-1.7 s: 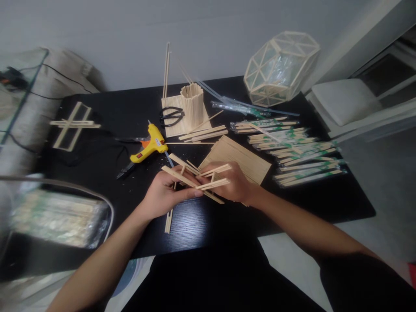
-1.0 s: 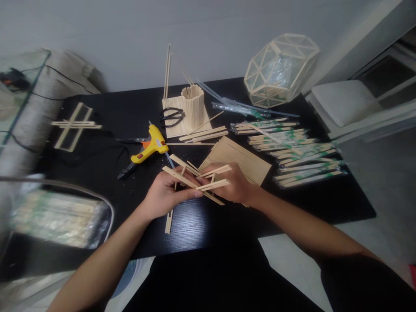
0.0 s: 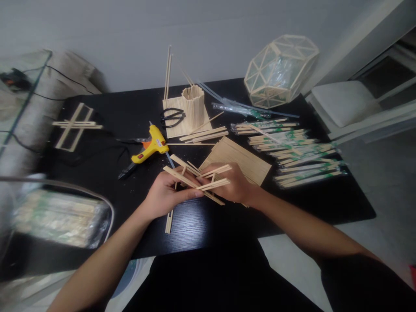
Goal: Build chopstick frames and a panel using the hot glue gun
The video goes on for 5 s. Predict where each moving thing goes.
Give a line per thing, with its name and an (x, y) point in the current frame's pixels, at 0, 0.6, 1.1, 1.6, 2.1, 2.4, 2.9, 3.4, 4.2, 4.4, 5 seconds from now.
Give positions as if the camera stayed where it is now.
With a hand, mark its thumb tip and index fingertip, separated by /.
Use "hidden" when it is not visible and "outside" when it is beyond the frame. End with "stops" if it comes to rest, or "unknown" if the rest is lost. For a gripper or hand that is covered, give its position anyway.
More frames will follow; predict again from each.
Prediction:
cross-shaped chopstick frame: (198, 180) (199, 178) (200, 176) (201, 174) (202, 173) (202, 173) (202, 174) (202, 173) (201, 174) (203, 170) (203, 171)
left hand: (202, 193)/(202, 188) (203, 191)/(202, 186) (202, 192)/(198, 185) (201, 187)/(195, 184) (193, 177)/(192, 178) (192, 175)/(189, 179) (172, 158)/(173, 172) (190, 172)/(190, 170) (193, 175)/(190, 178) (187, 170)/(185, 176) (187, 167)/(187, 167)
right hand: (200, 179)/(199, 181) (199, 178)/(200, 179) (199, 176)/(200, 178) (198, 174)/(201, 175) (199, 170)/(201, 172) stops

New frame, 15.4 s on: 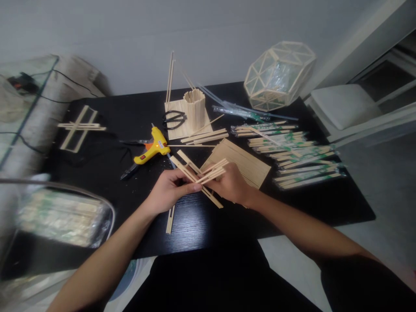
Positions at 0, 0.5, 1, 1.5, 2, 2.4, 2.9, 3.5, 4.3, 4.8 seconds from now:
left hand: (202, 187)/(200, 183) (202, 187)/(200, 184) (202, 187)/(200, 184) (202, 188)/(200, 184) (202, 187)/(200, 183) (201, 186)/(199, 183) (192, 185)/(193, 184) (190, 178)/(193, 176) (193, 170)/(194, 172) (193, 169)/(196, 169)
right hand: (195, 179)/(198, 180) (194, 180)/(199, 180) (194, 180)/(199, 180) (195, 180)/(199, 181) (194, 180)/(200, 180) (196, 178)/(199, 178) (209, 176)/(199, 169) (203, 171)/(198, 165) (205, 167)/(211, 161) (203, 164)/(201, 162)

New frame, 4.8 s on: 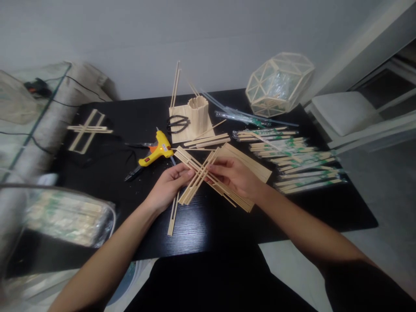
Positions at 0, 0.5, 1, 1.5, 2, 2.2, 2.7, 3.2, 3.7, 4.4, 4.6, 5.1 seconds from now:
cross-shaped chopstick frame: (201, 174) (203, 172) (207, 169) (204, 171) (205, 169) (207, 167) (210, 163) stops
yellow hot glue gun: (161, 148) (161, 148) (162, 147) (162, 147) (157, 148) (146, 143) (150, 151) (170, 164) (174, 166) stops
left hand: (196, 172)/(199, 173) (186, 163)/(185, 164) (156, 162)/(154, 149) (157, 160)/(150, 146) (151, 160)/(149, 146) (147, 154)/(143, 145) (159, 159)/(163, 157) (176, 172)/(177, 173) (181, 172)/(179, 176) (181, 173)/(174, 183) (181, 173)/(174, 183) (181, 173)/(179, 177)
right hand: (206, 168)/(204, 166) (205, 171)/(204, 166) (207, 168)/(208, 164) (210, 171)/(208, 164) (210, 169)/(208, 162) (211, 167)/(210, 160) stops

